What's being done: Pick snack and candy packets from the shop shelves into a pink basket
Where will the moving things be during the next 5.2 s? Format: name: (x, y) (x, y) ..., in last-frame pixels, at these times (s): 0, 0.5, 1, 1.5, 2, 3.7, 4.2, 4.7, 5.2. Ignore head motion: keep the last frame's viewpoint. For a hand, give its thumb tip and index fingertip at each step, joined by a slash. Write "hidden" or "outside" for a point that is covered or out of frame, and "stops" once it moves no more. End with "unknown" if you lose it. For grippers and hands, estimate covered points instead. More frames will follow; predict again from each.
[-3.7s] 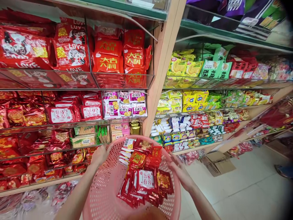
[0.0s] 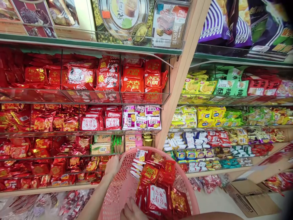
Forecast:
purple and white snack packet: (129, 121) (129, 121) (129, 121) (129, 121) (130, 121) (126, 196) (126, 196) (126, 197) (126, 194)
right hand: outside (136, 114)/(130, 112) (130, 116)/(129, 112) (130, 113)/(128, 113) (133, 113)/(129, 113) (127, 189)/(128, 189) unknown

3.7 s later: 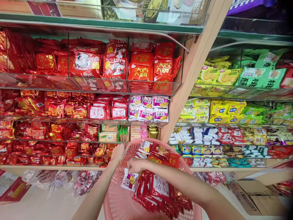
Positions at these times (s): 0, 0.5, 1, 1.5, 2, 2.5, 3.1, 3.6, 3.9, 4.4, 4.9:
pink plastic basket: (151, 185) (150, 184) (149, 178) (149, 176) (151, 175) (151, 174) (150, 175) stops

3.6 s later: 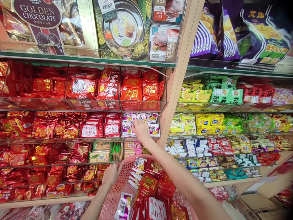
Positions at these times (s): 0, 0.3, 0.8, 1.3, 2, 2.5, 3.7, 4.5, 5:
pink plastic basket: (147, 199) (147, 199) (147, 200) (147, 201) (147, 203) (149, 210) (148, 210) (145, 207) (145, 205)
purple and white snack packet: (140, 119) (140, 120) (140, 120) (140, 121) (139, 122) (127, 175) (124, 208) (127, 199) (129, 193)
right hand: (134, 124)/(134, 125) (137, 122)/(137, 120) (139, 120)/(145, 114) (139, 121)/(146, 114) (140, 122)/(144, 116) (128, 170)/(128, 165) (131, 207)/(123, 194) outside/(115, 209) (121, 219)/(118, 207)

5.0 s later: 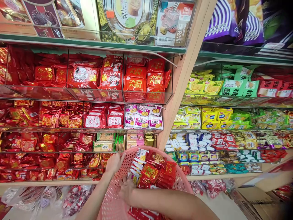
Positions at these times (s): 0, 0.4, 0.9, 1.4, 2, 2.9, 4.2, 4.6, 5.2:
purple and white snack packet: (156, 123) (156, 123) (156, 123) (155, 121) (155, 121) (152, 126) hidden (127, 190) (128, 187)

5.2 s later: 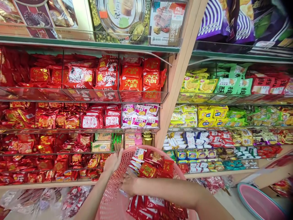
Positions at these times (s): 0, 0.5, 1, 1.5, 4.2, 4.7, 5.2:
purple and white snack packet: (152, 122) (152, 122) (151, 121) (151, 121) (126, 188) (128, 184) (128, 184)
right hand: (127, 198)/(125, 189) (121, 177)/(121, 169) (148, 120)/(148, 123) (147, 122)/(147, 124) (117, 199)/(125, 190) (116, 197)/(121, 186) (148, 115)/(147, 116)

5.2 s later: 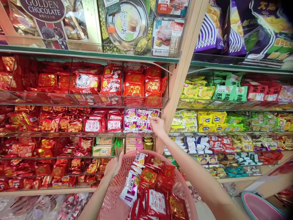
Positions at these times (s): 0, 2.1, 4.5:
purple and white snack packet: (152, 123) (146, 118) (129, 188)
right hand: (150, 120)/(148, 120) (152, 118)/(153, 121) (124, 203)/(126, 190)

